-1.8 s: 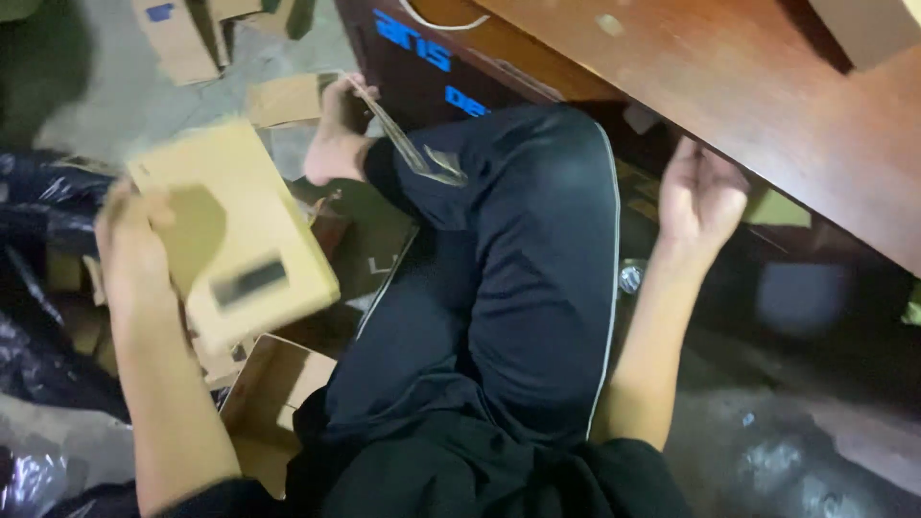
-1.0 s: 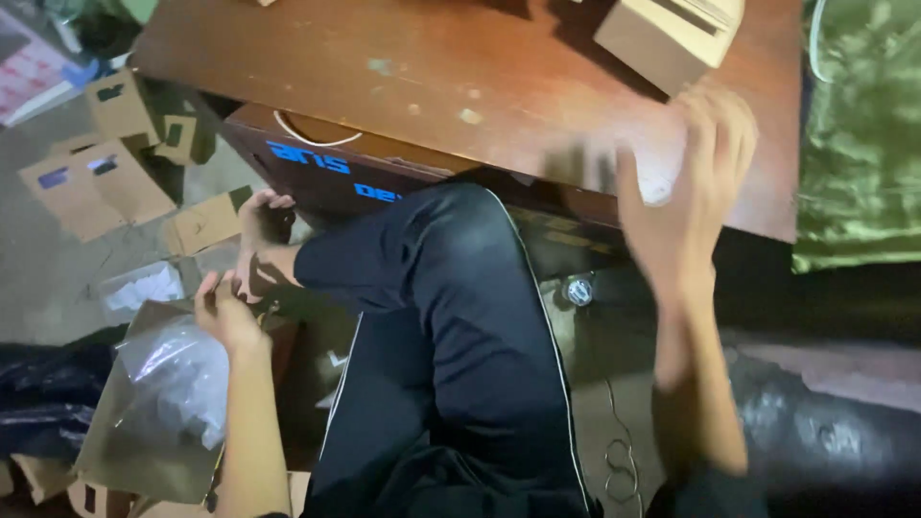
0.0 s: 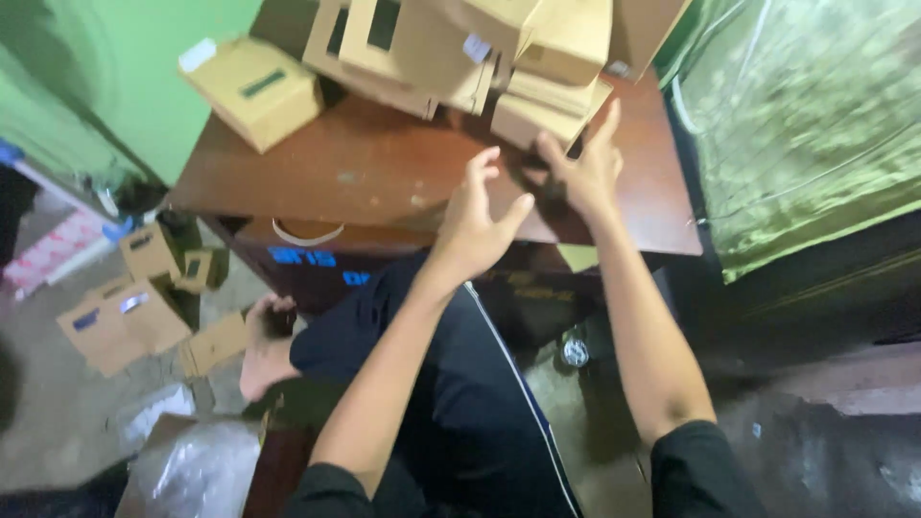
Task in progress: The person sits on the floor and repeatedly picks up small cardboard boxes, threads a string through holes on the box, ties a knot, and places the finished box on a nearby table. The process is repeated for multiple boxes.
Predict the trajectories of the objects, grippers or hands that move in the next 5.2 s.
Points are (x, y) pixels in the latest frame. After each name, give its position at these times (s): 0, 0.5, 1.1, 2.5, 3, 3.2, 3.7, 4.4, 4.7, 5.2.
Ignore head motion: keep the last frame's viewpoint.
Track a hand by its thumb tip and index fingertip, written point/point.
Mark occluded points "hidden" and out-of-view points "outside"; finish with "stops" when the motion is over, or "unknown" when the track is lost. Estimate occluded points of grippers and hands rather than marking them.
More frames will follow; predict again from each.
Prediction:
kraft window box: (540, 121) (528, 149) (632, 193) (418, 334) (336, 325) (339, 333) (396, 321) (385, 320) (368, 322) (374, 350)
kraft window box: hidden hidden (499, 14) (524, 236) (651, 232) (669, 198) (632, 178) stops
piece of twine: hidden hidden hidden hidden (344, 264) (350, 269) (426, 276) (483, 285) (466, 281) (382, 295)
small white paper tag: hidden hidden hidden hidden hidden hidden hidden (411, 275) (384, 283) (404, 329)
left hand: (516, 204)/(487, 153) (511, 153)/(472, 131) (519, 166)/(506, 157) (402, 329)/(395, 272) (314, 322)/(282, 283) (317, 320)/(286, 283) (378, 297)/(368, 266) (354, 329)/(364, 305) (332, 328)/(336, 305) (376, 304)/(372, 285)
right hand: (542, 139)/(617, 106) (548, 152)/(587, 138) (665, 139)/(686, 159) (544, 253)/(574, 225) (656, 301)/(653, 293) (685, 237)/(652, 250) (490, 301)/(507, 240) (501, 211)/(489, 218) (517, 215)/(497, 218) (401, 302)/(394, 304)

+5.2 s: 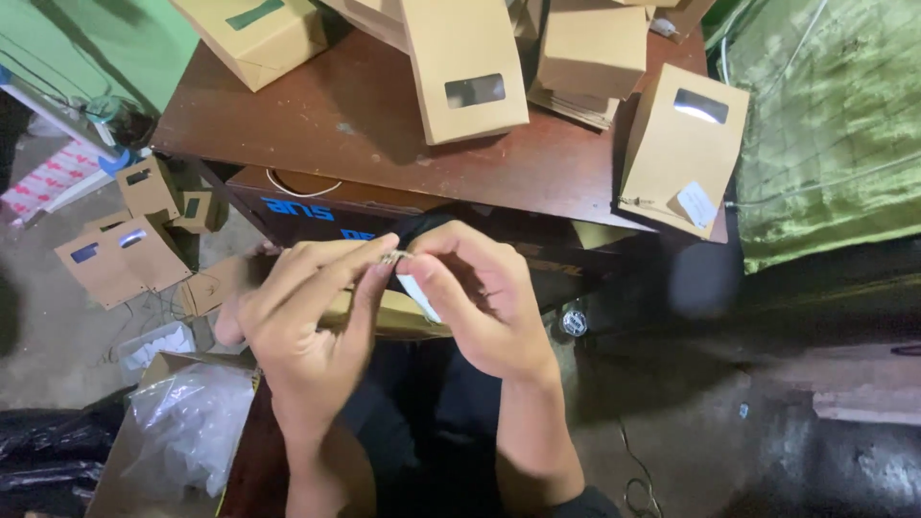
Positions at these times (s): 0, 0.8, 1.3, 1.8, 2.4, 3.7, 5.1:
kraft window box: (386, 317) (394, 321) (410, 335) (399, 322) (356, 316) (367, 315) (402, 325)
piece of twine: (397, 258) (396, 256) (419, 271) (406, 275) (424, 297) (436, 287) (503, 299)
small white paper tag: (419, 296) (418, 314) (439, 342) (440, 335) hidden hidden (441, 302)
left hand: (390, 266)/(386, 245) (390, 272)/(389, 248) (407, 289)/(410, 267) (396, 281)/(399, 266) (419, 305)/(418, 286) (433, 297)/(428, 291) (457, 352)/(447, 293)
right hand: (417, 267)/(410, 268) (413, 261)/(408, 251) (428, 286)/(428, 278) (421, 293)/(419, 276) (422, 306)/(424, 301) (437, 303)/(444, 300) (595, 239)/(611, 224)

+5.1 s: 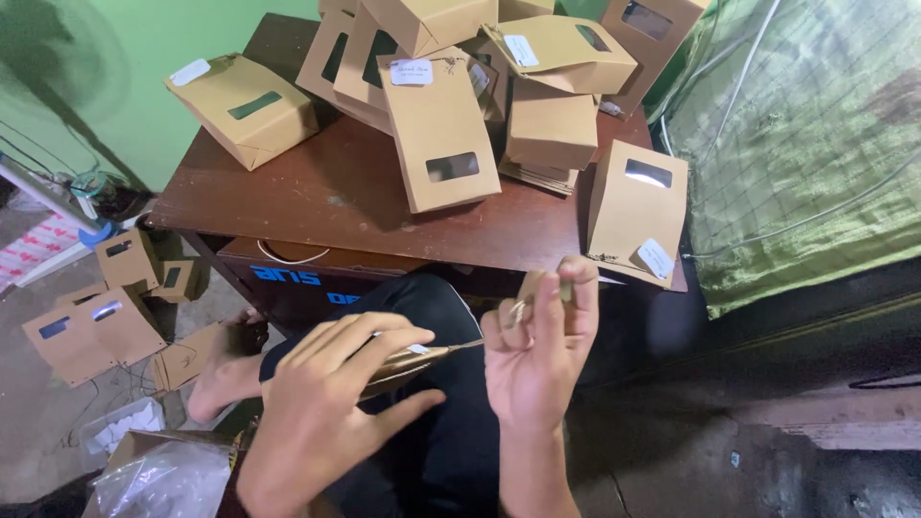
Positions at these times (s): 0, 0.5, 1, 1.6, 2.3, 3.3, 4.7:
kraft window box: (381, 374) (339, 373) (341, 395) (335, 382) (337, 390) (315, 366) (311, 442)
piece of twine: (472, 342) (352, 221) (404, 324) (348, 259) (352, 250) (364, 331) (353, 381)
left hand: (434, 397)/(422, 341) (335, 332)/(317, 312) (366, 339)/(345, 318) (332, 294)/(323, 304) (330, 314)/(338, 298) (315, 344)/(306, 332) (283, 341)/(271, 295)
right hand: (547, 286)/(559, 273) (441, 277)/(467, 225) (388, 288)/(384, 262) (357, 302)/(357, 311) (342, 344)/(343, 353) (385, 324)/(366, 319) (479, 294)/(469, 283)

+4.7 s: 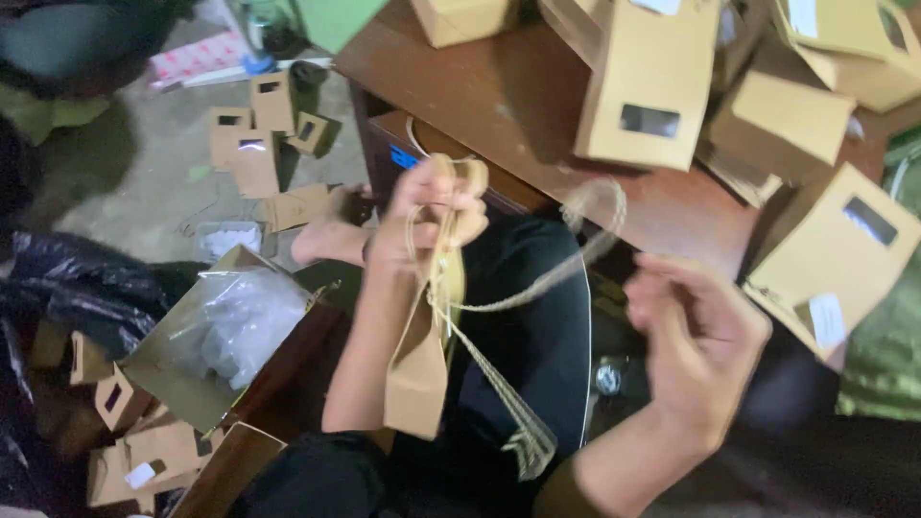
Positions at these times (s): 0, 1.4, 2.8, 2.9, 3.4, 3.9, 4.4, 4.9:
kraft window box: (424, 345) (470, 440) (384, 423) (374, 416) (335, 395) (449, 440) (470, 415) (467, 432)
piece of twine: (482, 309) (504, 392) (534, 314) (527, 308) (498, 247) (491, 270) (440, 263) (447, 277)
left hand: (437, 242)/(440, 193) (527, 327)/(495, 362) (416, 294)/(405, 336) (398, 287)/(391, 332) (337, 252)/(347, 297) (445, 290)/(447, 321) (465, 417)/(476, 306) (472, 452)/(468, 372)
right hand: (646, 284)/(643, 269) (620, 365)/(608, 358) (642, 270)/(652, 257) (643, 261)/(649, 251) (642, 248)/(641, 244) (462, 367)/(494, 318) (495, 385)/(505, 387) (523, 511)/outside

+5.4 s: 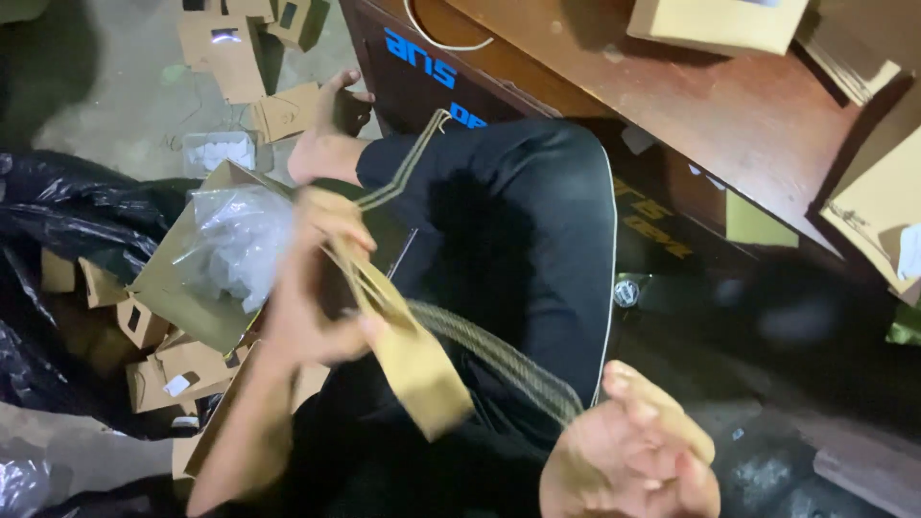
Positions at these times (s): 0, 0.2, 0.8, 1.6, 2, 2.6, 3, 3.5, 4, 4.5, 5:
kraft window box: (403, 345) (243, 132) (279, 84) (323, 110) stops
kraft window box: (881, 209) (881, 209) (881, 209) (919, 197) outside (762, 284) (620, 182) (583, 210) (612, 223) (602, 231) (605, 235)
left hand: (386, 311)/(364, 241) (212, 83)/(130, 32) (276, 87)/(204, 69) (573, 200)/(537, 116) (817, 292)/(854, 237) (750, 321)/(797, 233) (625, 138)/(633, 72) (606, 109)/(632, 71) (630, 113)/(679, 91) (642, 136)/(672, 109) (673, 159)/(675, 110)
right hand: (610, 510)/(687, 458) (562, 439)/(654, 381) (829, 284)/(897, 271) outside outside outside (834, 149)/(866, 88) (756, 162)/(789, 129) (780, 172)/(789, 175) (765, 164)/(777, 163) (747, 183)/(797, 173)

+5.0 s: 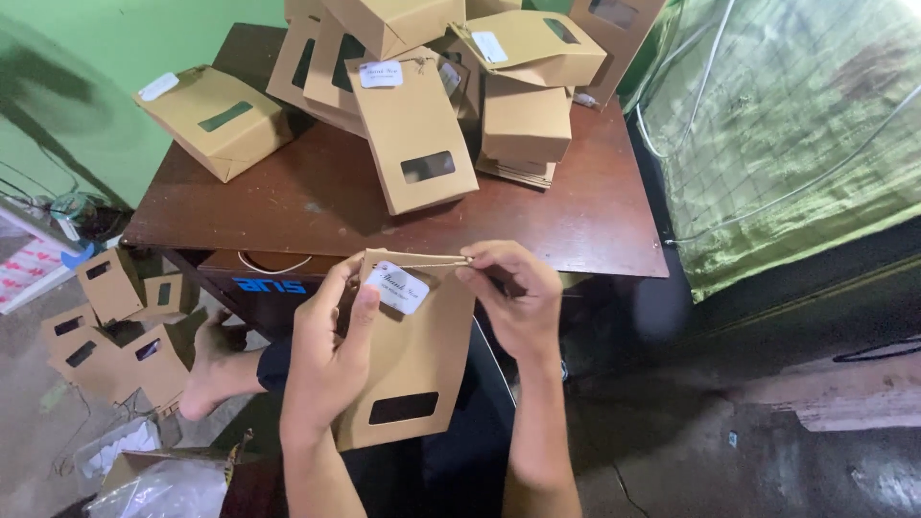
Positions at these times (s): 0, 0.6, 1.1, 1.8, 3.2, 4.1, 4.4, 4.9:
kraft window box: (409, 348) (422, 391) (416, 387) (405, 391) (360, 411) (300, 436) (275, 444) (271, 443)
left hand: (378, 290)/(378, 261) (411, 326)/(417, 284) (409, 311)/(407, 295) (416, 316)/(412, 296) (406, 312)/(401, 321) (394, 334)/(386, 324) (399, 342)/(401, 325) (399, 335)/(398, 320)
right hand: (459, 276)/(474, 260) (490, 287)/(484, 260) (425, 317)/(431, 301) (430, 313)/(426, 292) (422, 316)/(415, 315) (426, 330)/(420, 319) (431, 324)/(437, 317) (436, 324)/(436, 316)

